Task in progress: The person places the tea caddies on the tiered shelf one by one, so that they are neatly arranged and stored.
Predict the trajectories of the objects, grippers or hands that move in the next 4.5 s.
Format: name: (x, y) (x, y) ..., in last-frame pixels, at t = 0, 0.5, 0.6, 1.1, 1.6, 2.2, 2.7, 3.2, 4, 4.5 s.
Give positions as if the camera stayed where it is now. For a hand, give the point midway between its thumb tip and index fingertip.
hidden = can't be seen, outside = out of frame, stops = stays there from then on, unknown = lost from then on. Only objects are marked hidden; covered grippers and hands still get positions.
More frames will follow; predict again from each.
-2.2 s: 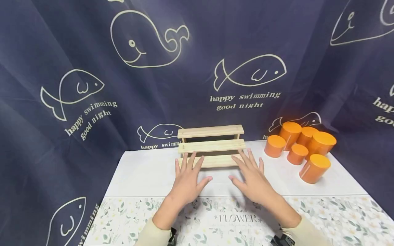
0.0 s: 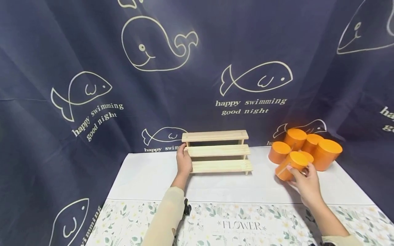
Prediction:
tall slim orange tea caddy: (292, 166) (263, 157) (258, 156) (236, 149) (225, 143) (210, 133) (202, 130) (196, 127) stops
right hand: (298, 162) (268, 155) (263, 152) (241, 145) (231, 139) (216, 132) (207, 127) (201, 124) (200, 129) (200, 130)

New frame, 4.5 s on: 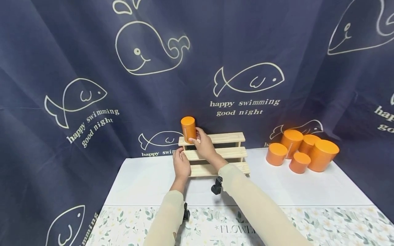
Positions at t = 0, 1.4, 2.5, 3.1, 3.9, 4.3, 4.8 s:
short wide orange tea caddy: (276, 154) (276, 154) (276, 154) (275, 151) (266, 145) (264, 139) (253, 135)
right hand: (196, 133) (222, 143) (278, 144) (278, 152) (273, 143) (272, 138) (261, 133)

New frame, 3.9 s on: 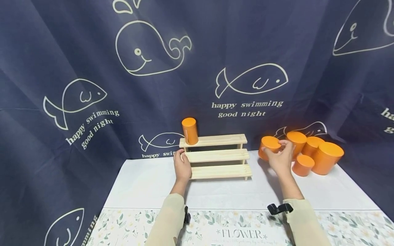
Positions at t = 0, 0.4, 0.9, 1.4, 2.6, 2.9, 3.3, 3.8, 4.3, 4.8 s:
short wide orange tea caddy: (269, 148) (267, 142) (256, 137) (237, 136) (212, 134) (210, 134) stops
right hand: (276, 146) (274, 140) (264, 135) (243, 133) (216, 132) (216, 132) (217, 133) (216, 135) (218, 136) (226, 143)

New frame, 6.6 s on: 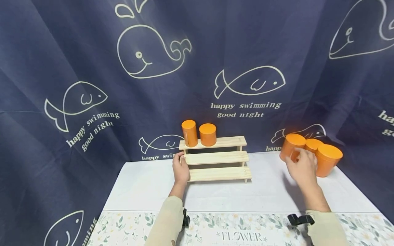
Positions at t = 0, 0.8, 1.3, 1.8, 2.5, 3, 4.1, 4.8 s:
small orange tea caddy: hidden (301, 164) (294, 165) (284, 159) (264, 147) (250, 141) (234, 139) (231, 136)
right hand: (296, 153) (304, 164) (300, 159) (291, 152) (272, 141) (257, 136) (239, 134) (238, 136)

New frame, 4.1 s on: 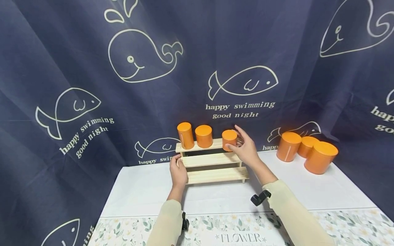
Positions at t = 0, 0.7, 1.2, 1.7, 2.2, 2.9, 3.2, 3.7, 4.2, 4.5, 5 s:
right hand: (235, 135) (234, 137) (233, 137) (235, 138) (242, 143) (286, 137) (291, 138) (295, 141) (298, 144) stops

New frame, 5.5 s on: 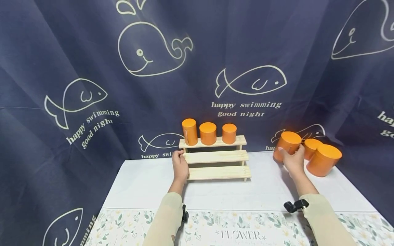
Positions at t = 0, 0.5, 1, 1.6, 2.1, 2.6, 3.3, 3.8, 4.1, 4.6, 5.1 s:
large tall orange tea caddy: (287, 146) (280, 143) (271, 141) (258, 142) (247, 144) (237, 147) (220, 150) (210, 152) (204, 153) (200, 152) (197, 150)
right hand: (295, 145) (288, 141) (278, 140) (265, 141) (253, 144) (242, 148) (227, 150) (217, 152) (211, 152) (208, 152) (204, 153)

